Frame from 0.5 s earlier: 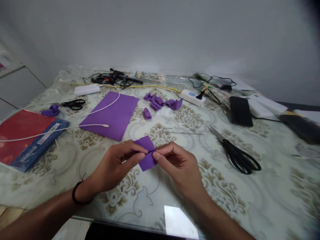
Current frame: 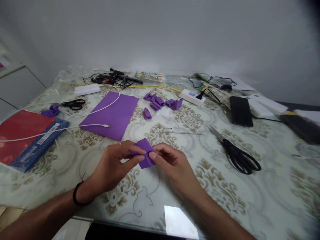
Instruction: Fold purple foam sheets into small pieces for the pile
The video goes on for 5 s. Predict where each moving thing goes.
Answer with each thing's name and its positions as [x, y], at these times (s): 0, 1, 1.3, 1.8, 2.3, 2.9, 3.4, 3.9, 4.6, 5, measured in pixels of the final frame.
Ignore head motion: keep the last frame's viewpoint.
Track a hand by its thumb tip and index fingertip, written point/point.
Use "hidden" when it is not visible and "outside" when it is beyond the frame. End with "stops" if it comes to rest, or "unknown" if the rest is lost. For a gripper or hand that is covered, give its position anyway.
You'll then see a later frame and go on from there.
small purple foam piece: [145, 153] [144, 162] [145, 162] [145, 157] [144, 156] [144, 158] [143, 156] [145, 159] [148, 164] [144, 159]
left hand: [143, 157]/[146, 154] [146, 160]/[143, 162] [146, 159]/[144, 163] [144, 153]/[141, 161] [144, 154]/[142, 162] [145, 156]/[141, 161] [144, 154]/[138, 163] [144, 157]/[136, 167] [146, 162]/[140, 171] [145, 160]/[137, 168]
right hand: [148, 154]/[150, 154] [148, 155]/[146, 155] [147, 157]/[147, 155] [145, 158]/[148, 156] [142, 160]/[148, 165] [144, 158]/[152, 164] [145, 156]/[150, 162] [146, 156]/[153, 166] [148, 159]/[150, 168] [147, 158]/[154, 166]

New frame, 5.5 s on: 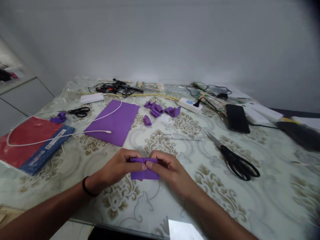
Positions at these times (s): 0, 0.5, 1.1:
small purple foam piece: [145, 169] [148, 147] [149, 149]
left hand: [146, 166]/[140, 170] [150, 145]/[143, 148] [150, 142]/[144, 150]
right hand: [144, 161]/[155, 171] [148, 139]/[155, 148] [151, 141]/[155, 151]

